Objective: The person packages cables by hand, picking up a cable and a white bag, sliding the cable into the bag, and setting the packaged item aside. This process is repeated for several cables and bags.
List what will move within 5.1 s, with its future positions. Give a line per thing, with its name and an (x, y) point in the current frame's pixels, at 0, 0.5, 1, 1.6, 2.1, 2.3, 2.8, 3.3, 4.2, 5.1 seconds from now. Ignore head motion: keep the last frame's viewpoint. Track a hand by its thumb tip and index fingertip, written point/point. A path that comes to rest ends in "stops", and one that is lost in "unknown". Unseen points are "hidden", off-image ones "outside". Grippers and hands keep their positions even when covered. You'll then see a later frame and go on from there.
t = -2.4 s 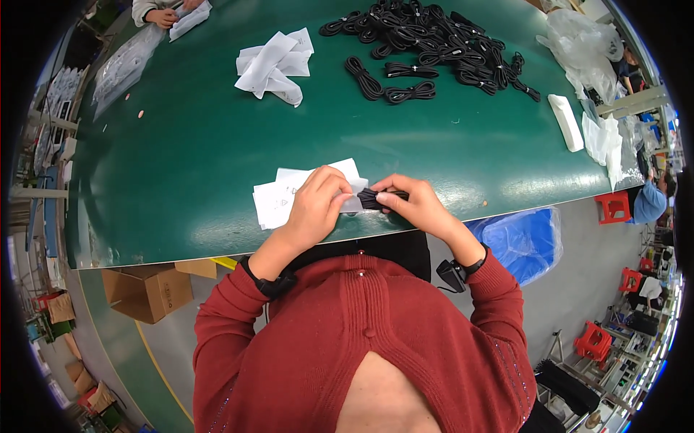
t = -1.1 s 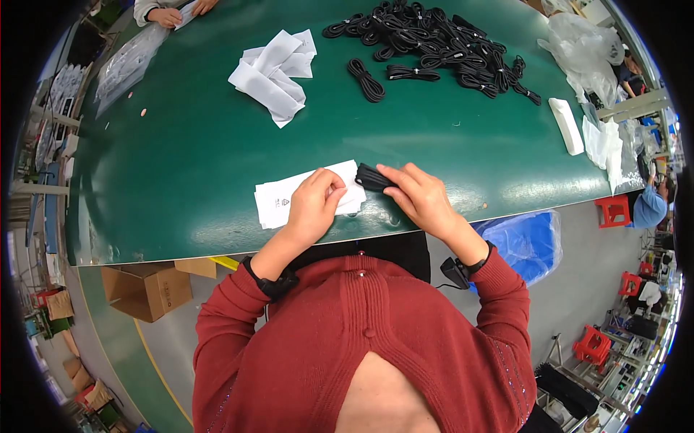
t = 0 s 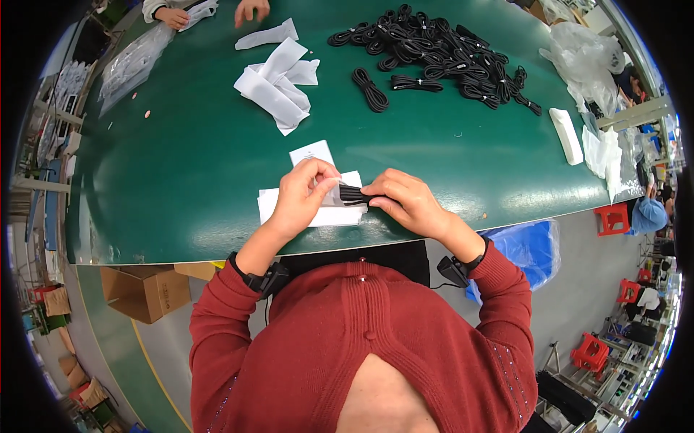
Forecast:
coiled black cable: (364, 196) (366, 193) (412, 161) (390, 180) (383, 180) (370, 167) (361, 160) hidden hidden hidden
white translucent bag: (319, 170) (307, 167) (321, 162) (330, 157) (314, 152) (314, 134) (325, 147) (303, 122) (264, 45) (257, 64)
coiled black cable: (416, 84) (416, 84) (416, 84) (416, 84) (416, 84) (416, 84) (416, 84) (416, 84) (416, 84) (411, 122)
left hand: (333, 184)/(328, 180) (335, 185)/(331, 180) (334, 184)/(329, 179) (340, 177)/(336, 173) (345, 175)/(341, 171) (336, 164)/(332, 160) (332, 156)/(327, 151) (281, 84)/(295, 84) (271, 70)/(279, 40) (346, 206)/(341, 202)
right hand: (372, 200)/(366, 189) (368, 196)/(367, 188) (407, 171)/(415, 148) (406, 191)/(400, 177) (382, 192)/(376, 168) (381, 184)/(373, 159) (356, 175)/(360, 152) (357, 129)/(355, 120) (391, 64)/(397, 36) (399, 129)/(397, 113)

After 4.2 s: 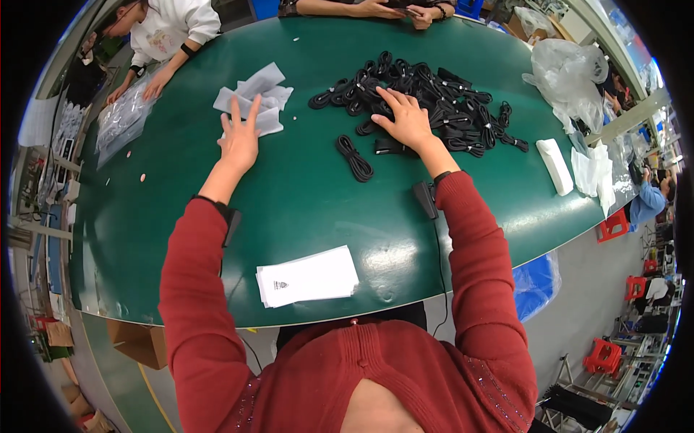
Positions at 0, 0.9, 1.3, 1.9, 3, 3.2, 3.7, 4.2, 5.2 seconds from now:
white translucent bag: (247, 119) (235, 171) stops
coiled black cable: (397, 147) (395, 187) (367, 255) (367, 276) (414, 231) (419, 245) (392, 234) (375, 255) (378, 219)
white translucent bag: (308, 274) (308, 274) (305, 273) (304, 274) (320, 240) (321, 247) (328, 244) (315, 245) (321, 240)
left hand: (258, 134)/(264, 103) (340, 272)/(334, 269) (332, 261)/(328, 261) (338, 271)/(337, 271) (323, 257)/(317, 254) (326, 257)/(321, 254) (333, 247)/(328, 243) (345, 253)/(344, 251) (338, 243)/(334, 241)
right hand: (375, 120)/(379, 90) (384, 196)/(381, 179) (369, 265)/(362, 241) (365, 285)/(355, 265) (422, 238)/(428, 222) (414, 248)/(416, 227) (389, 253)/(392, 232) (381, 260)/(378, 244) (366, 238)/(378, 219)

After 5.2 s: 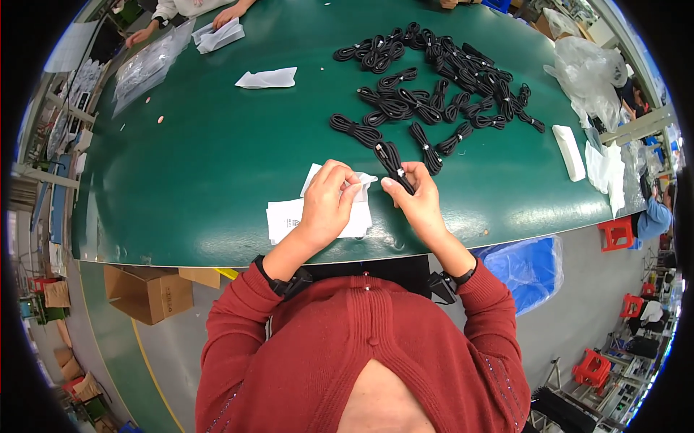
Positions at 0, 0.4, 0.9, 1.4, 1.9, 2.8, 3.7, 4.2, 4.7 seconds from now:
coiled black cable: (396, 169) (394, 171) (400, 197) (389, 204) (359, 165) hidden hidden hidden hidden
white translucent bag: (338, 181) (349, 182) (349, 185) (343, 205) (347, 187) (280, 76) (302, 66) stops
coiled black cable: (425, 147) (425, 147) (425, 147) (425, 147) (425, 147) (423, 143) (382, 215) (374, 203) hidden
white translucent bag: hidden hidden hidden hidden hidden (316, 215) (317, 214) (345, 215) (292, 87)
left hand: (355, 186)/(351, 182) (359, 187)/(353, 182) (364, 185)/(359, 181) (370, 191)/(367, 187) (354, 146)/(363, 143) (268, 86)/(257, 80) (345, 209)/(342, 207) (353, 195)/(347, 193) (338, 179)/(336, 165)
right hand: (383, 185)/(396, 169) (383, 187)/(391, 173) (410, 210)/(410, 190) (392, 207)/(393, 189) (376, 188)/(377, 161) (428, 151)/(434, 139) (396, 224)/(387, 205) (372, 211)/(369, 187) (377, 142)/(374, 128)

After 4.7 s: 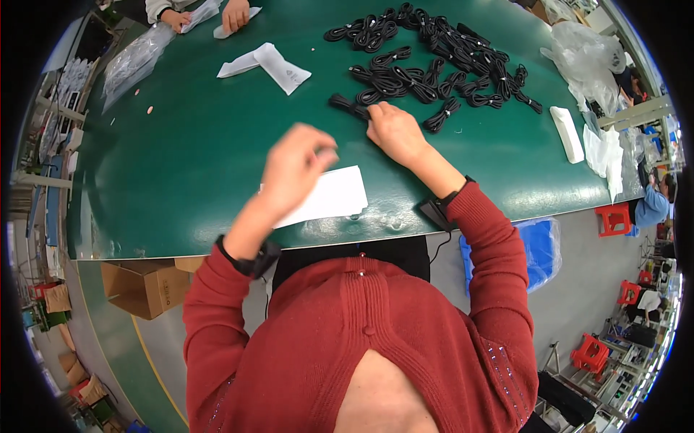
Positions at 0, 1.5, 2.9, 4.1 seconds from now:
coiled black cable: (354, 108) (359, 189) hidden hidden
white translucent bag: (320, 195) (329, 192) (276, 88) (276, 88)
coiled black cable: (441, 115) (441, 115) (372, 200) hidden
white translucent bag: hidden hidden (310, 197) (310, 103)
left hand: (330, 160)/(328, 145) (344, 180)/(340, 177) (344, 197)/(341, 195) (283, 91)/(285, 79)
right hand: (370, 123)/(367, 108) (369, 200)/(363, 177) (383, 208)/(370, 187) (373, 118)/(375, 96)

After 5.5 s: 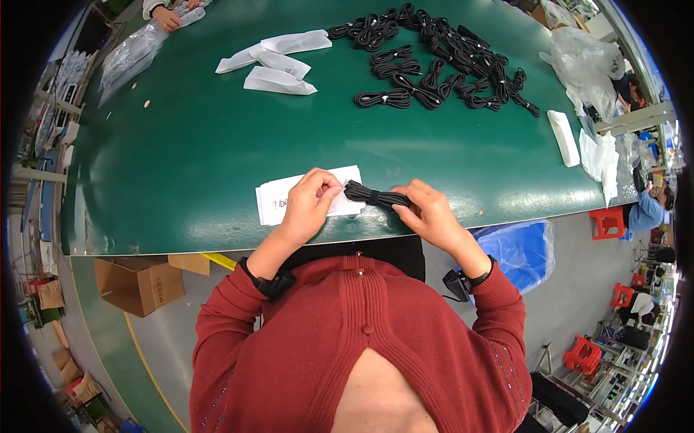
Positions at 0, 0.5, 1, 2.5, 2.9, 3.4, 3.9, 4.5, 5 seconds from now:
white translucent bag: (308, 194) (310, 190) (321, 144) (301, 69) (301, 69) (301, 69) hidden hidden hidden
coiled black cable: (382, 100) (382, 100) (382, 100) (380, 194) hidden hidden hidden hidden hidden
white translucent bag: hidden hidden (313, 196) (321, 184) (321, 120) (285, 102) hidden hidden hidden
coiled black cable: (416, 91) (416, 91) (416, 91) (416, 91) (416, 91) (403, 123) (380, 195) (366, 186) hidden
white translucent bag: hidden hidden hidden hidden (311, 195) (311, 195) (309, 195) (323, 184) (270, 83)
left hand: (335, 189)/(335, 186) (349, 198)/(345, 195) (311, 112)/(313, 108) (351, 191)/(346, 188) (297, 97)/(299, 98) (348, 198)/(345, 188) (340, 191)/(335, 190) (347, 181)/(342, 178) (321, 146)/(314, 131)
right hand: (398, 211)/(393, 194) (390, 215)/(385, 200) (373, 140)/(372, 113) (374, 194)/(369, 181) (395, 121)/(395, 101) (416, 133)/(414, 120) (403, 199)/(393, 187) (370, 191)/(361, 173) (407, 85)/(403, 69)

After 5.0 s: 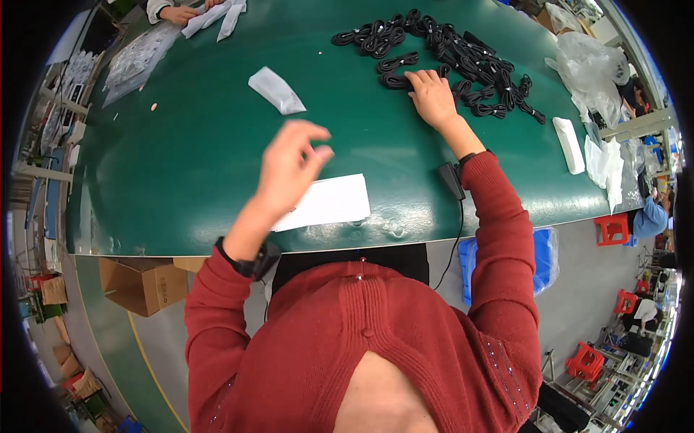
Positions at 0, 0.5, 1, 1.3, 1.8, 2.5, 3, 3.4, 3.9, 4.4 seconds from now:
coiled black cable: (406, 81) (389, 175) (389, 190) (383, 200) (374, 202) (336, 89) hidden hidden hidden hidden
white translucent bag: (322, 201) (322, 201) (315, 200) (313, 201) (326, 195) (331, 100) (295, 81) (284, 75) stops
coiled black cable: (442, 85) (442, 85) (442, 85) (442, 85) (442, 85) (447, 84) (428, 117) (404, 151) (383, 202) (389, 204)
left hand: (326, 153)/(319, 138) (351, 200)/(345, 197) (345, 197)/(341, 196) (344, 196)/(340, 194) (349, 195)/(349, 191) (307, 75)/(316, 76) (270, 58)/(277, 59) (339, 191)/(339, 179) (345, 196)/(341, 193) (354, 200)/(351, 197)
right hand: (412, 91)/(409, 75) (394, 186)/(390, 167) (394, 204)/(395, 183) (390, 212)/(392, 192) (383, 210)/(378, 189) (438, 105)/(445, 86) (428, 132)/(433, 115) (412, 162)/(413, 147) (398, 214)/(393, 193) (385, 211)/(379, 194)

